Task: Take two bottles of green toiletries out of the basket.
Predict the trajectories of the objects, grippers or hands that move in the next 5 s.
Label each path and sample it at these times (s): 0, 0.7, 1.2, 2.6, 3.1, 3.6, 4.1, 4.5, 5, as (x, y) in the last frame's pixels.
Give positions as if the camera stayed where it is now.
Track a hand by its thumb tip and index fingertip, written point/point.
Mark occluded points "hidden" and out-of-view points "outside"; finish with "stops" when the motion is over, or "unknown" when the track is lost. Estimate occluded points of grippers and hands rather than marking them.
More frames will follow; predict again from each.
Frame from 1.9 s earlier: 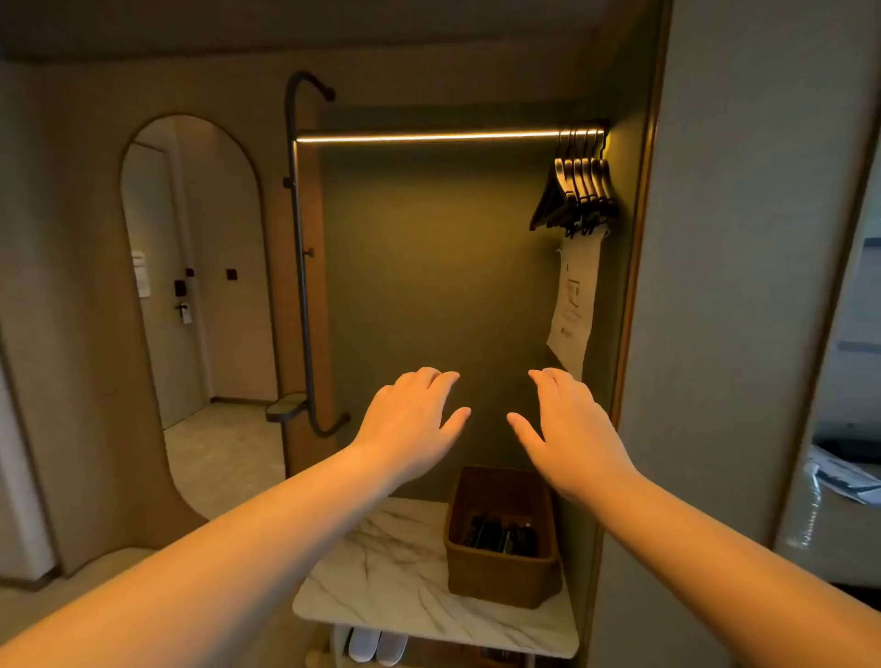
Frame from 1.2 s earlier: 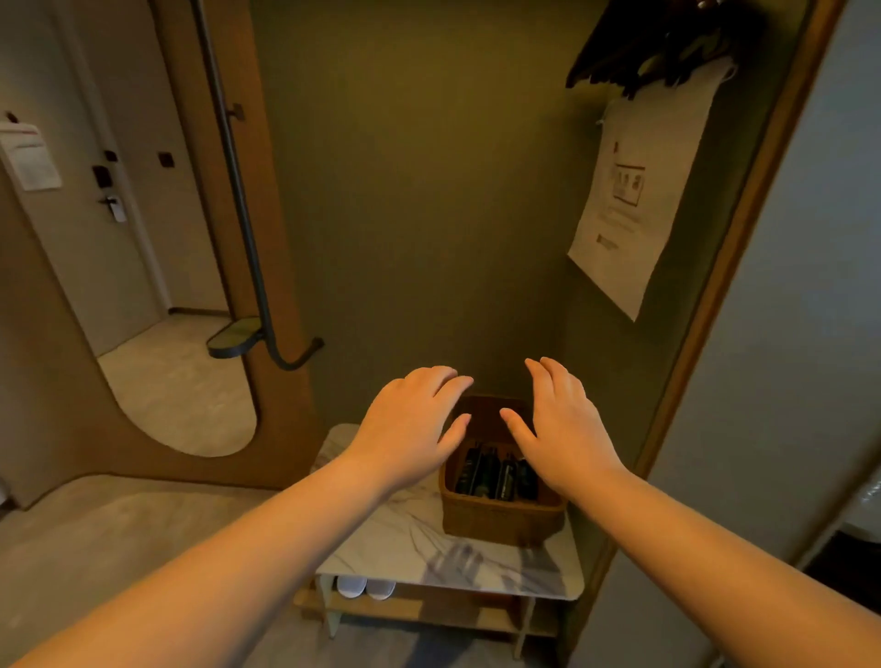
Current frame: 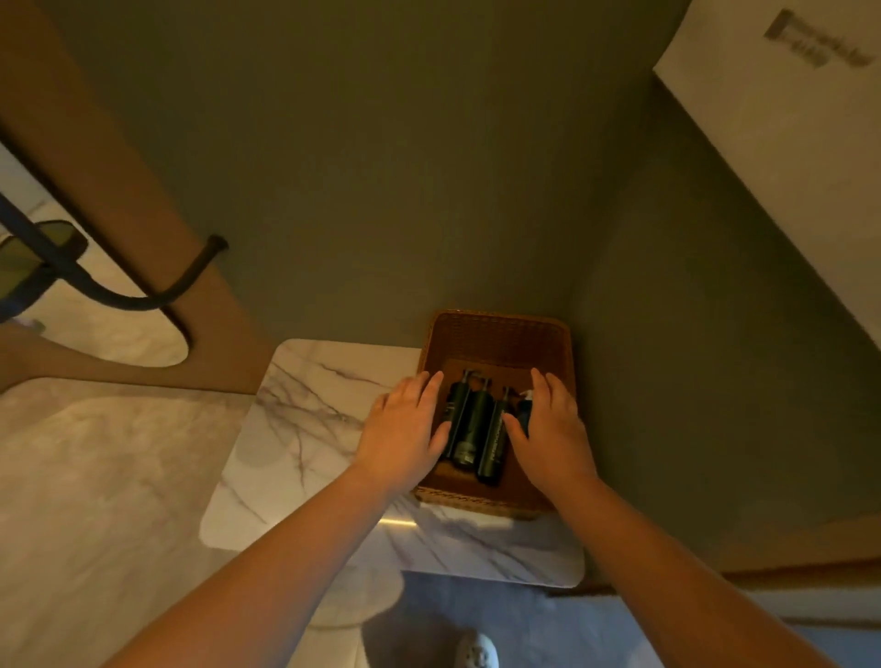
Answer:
tall green pump bottle: (456, 413) (456, 413) (456, 413) (455, 411) (452, 421) (456, 408) (447, 360) (397, 345) (397, 410)
tall green pump bottle: (474, 426) (474, 426) (474, 426) (474, 420) (472, 423) (484, 416) (480, 365) (448, 374) (436, 456)
left hand: (449, 417)/(438, 368) (444, 384)/(439, 352) (454, 396)/(446, 370) (462, 422)/(443, 393) (464, 430)/(434, 404) (470, 422)/(447, 384) (467, 378)/(445, 329) (411, 371)/(401, 303) (385, 455)/(427, 354)
right hand: (506, 407)/(537, 365) (466, 381)/(491, 351) (470, 401)/(490, 374) (463, 421)/(484, 389) (462, 422)/(491, 389) (471, 416)/(487, 386) (471, 350)/(500, 316) (442, 353)/(483, 308) (433, 422)/(538, 389)

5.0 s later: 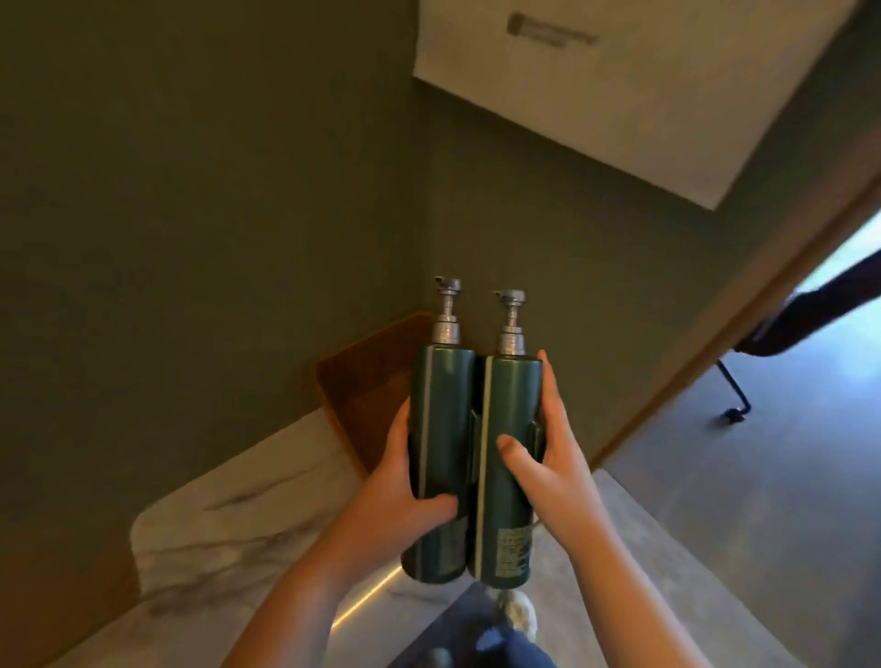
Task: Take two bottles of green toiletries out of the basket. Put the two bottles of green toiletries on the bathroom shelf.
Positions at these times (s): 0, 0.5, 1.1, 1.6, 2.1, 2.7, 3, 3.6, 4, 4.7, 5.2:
tall green pump bottle: (440, 452) outside hidden hidden hidden hidden hidden hidden hidden hidden hidden
tall green pump bottle: (508, 459) outside hidden hidden hidden hidden hidden hidden hidden hidden hidden
left hand: (472, 493)/(438, 383) outside unknown
right hand: (495, 431)/(547, 348) outside unknown

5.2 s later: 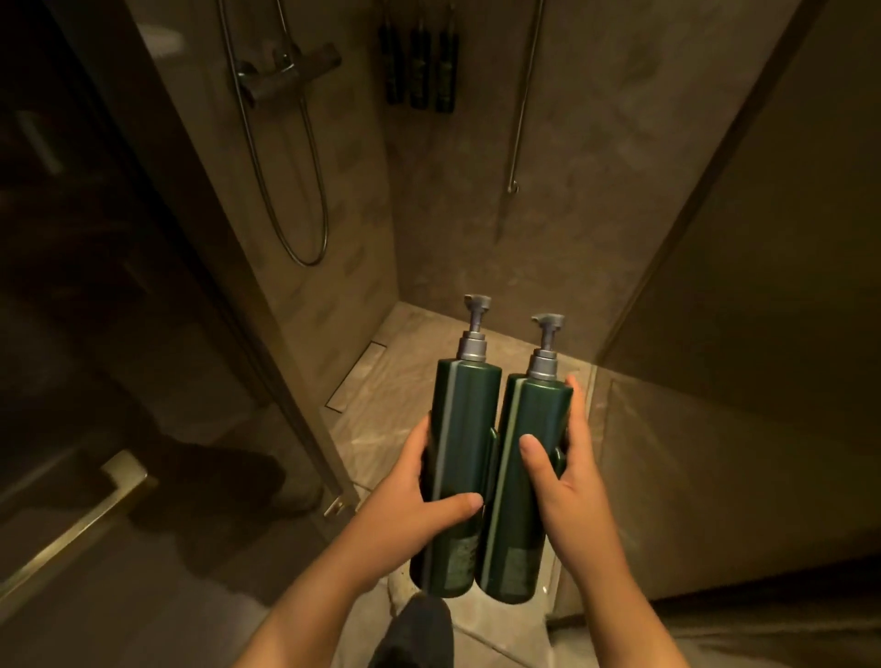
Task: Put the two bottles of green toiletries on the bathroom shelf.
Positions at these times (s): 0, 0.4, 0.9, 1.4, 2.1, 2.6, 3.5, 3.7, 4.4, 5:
tall green pump bottle: (460, 466) (400, 248) (379, 160) (366, 80) outside outside outside outside outside outside
tall green pump bottle: (524, 477) (450, 262) (415, 177) (387, 80) outside outside outside outside outside outside
left hand: (487, 493)/(455, 407) (430, 293)/(411, 240) (403, 210)/(378, 168) (378, 130)/(332, 107) (216, 35)/outside outside outside outside (79, 45)/outside (68, 21)/outside
right hand: (521, 434)/(571, 376) (452, 251)/(492, 206) (414, 176)/(438, 141) (370, 92)/(375, 50) outside outside outside outside (100, 13)/outside (92, 12)/outside

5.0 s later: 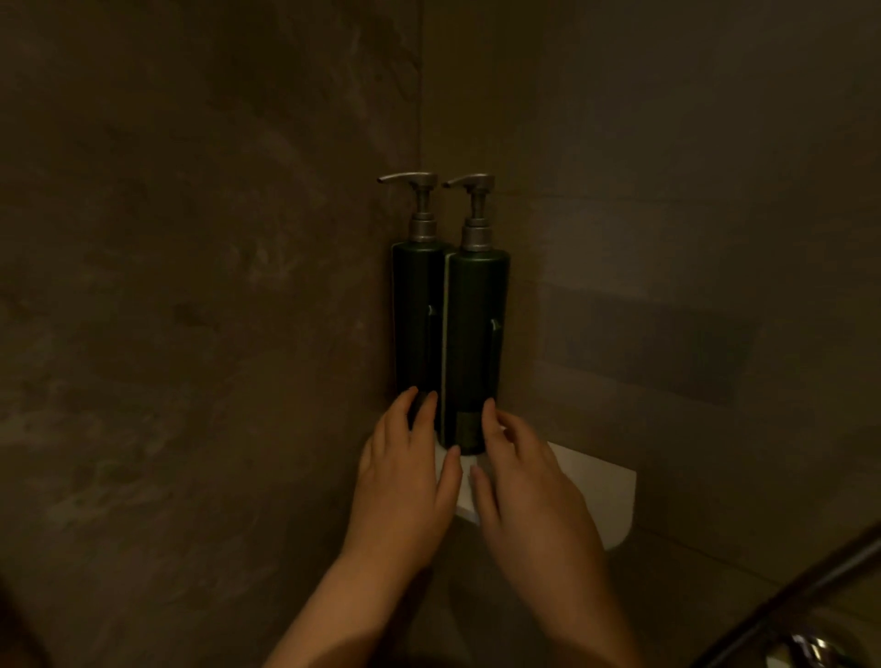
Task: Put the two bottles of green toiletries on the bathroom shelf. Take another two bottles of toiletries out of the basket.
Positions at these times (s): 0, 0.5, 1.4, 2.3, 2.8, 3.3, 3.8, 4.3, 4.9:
left hand: (456, 440)/(433, 384) (405, 556)/(388, 486) unknown
right hand: (468, 455)/(486, 382) (447, 556)/(439, 494) unknown

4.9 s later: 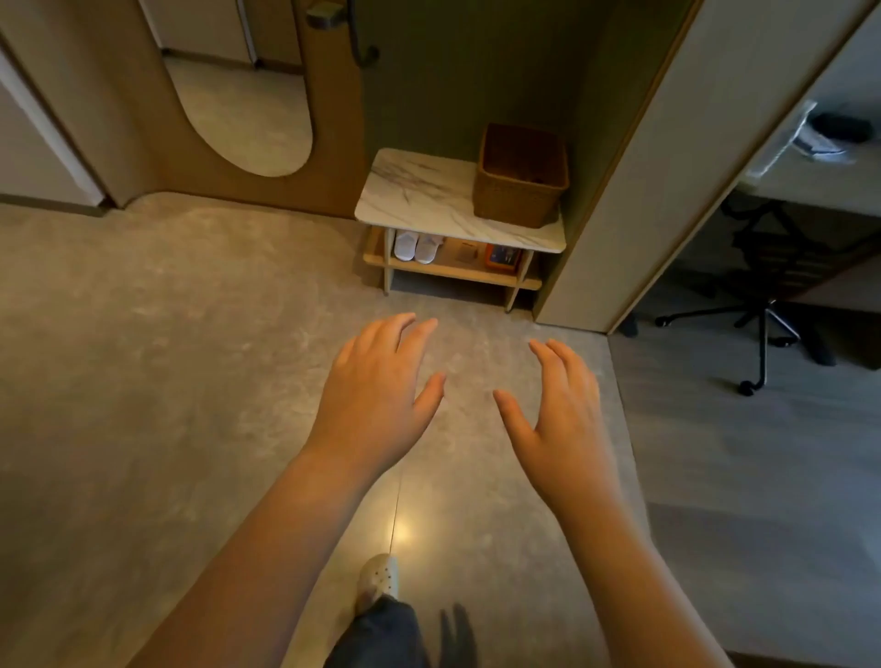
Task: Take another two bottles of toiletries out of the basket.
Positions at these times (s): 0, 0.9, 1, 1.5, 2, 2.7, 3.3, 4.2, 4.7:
left hand: (438, 371)/(426, 321) (497, 157)/(492, 133) (514, 142)/(510, 120) (514, 116)/(510, 98) (507, 90)/(506, 77) (529, 104)/(523, 92) (525, 153)/(516, 146) (530, 194)/(523, 178) (520, 193)/(508, 175)
right hand: (496, 389)/(532, 333) (538, 165)/(562, 140) (555, 150)/(577, 125) (548, 125)/(564, 109) (535, 85)/(551, 73) (544, 110)/(550, 101) (535, 156)/(540, 148) (533, 184)/(538, 176) (524, 188)/(529, 177)

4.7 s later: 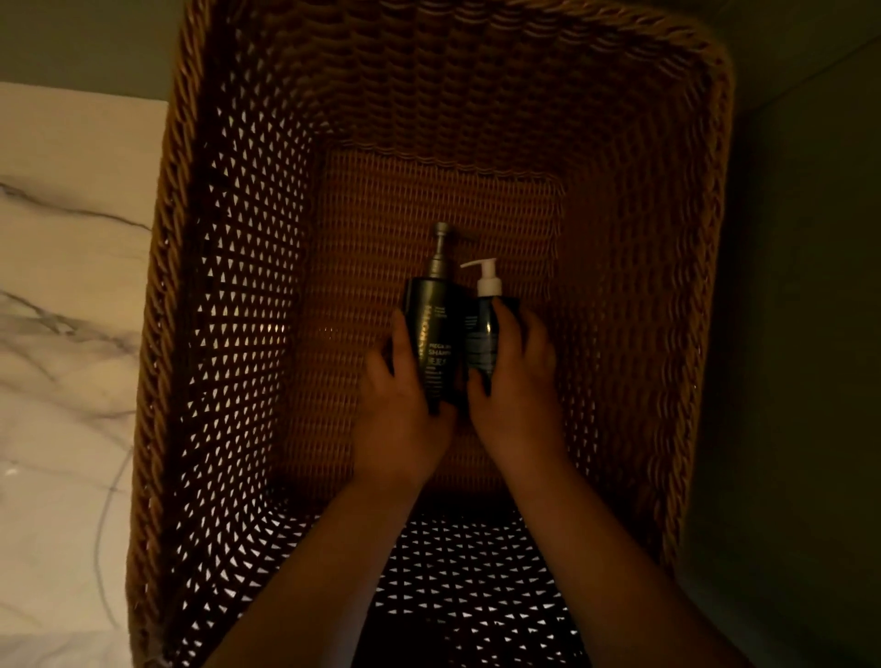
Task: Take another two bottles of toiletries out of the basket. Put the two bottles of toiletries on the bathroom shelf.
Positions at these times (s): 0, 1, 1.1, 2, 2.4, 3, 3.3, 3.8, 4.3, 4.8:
green shampoo pump bottle: (434, 355) (397, 387) (387, 417) hidden hidden hidden hidden hidden hidden hidden
small blue bottle with white pump: (487, 342) (520, 392) (541, 409) hidden hidden hidden hidden hidden hidden hidden
left hand: (449, 394)/(396, 309) (440, 470)/(340, 322) (448, 534)/(306, 336) unknown
right hand: (470, 364)/(497, 295) (471, 441)/(573, 325) (480, 471)/(623, 319) unknown

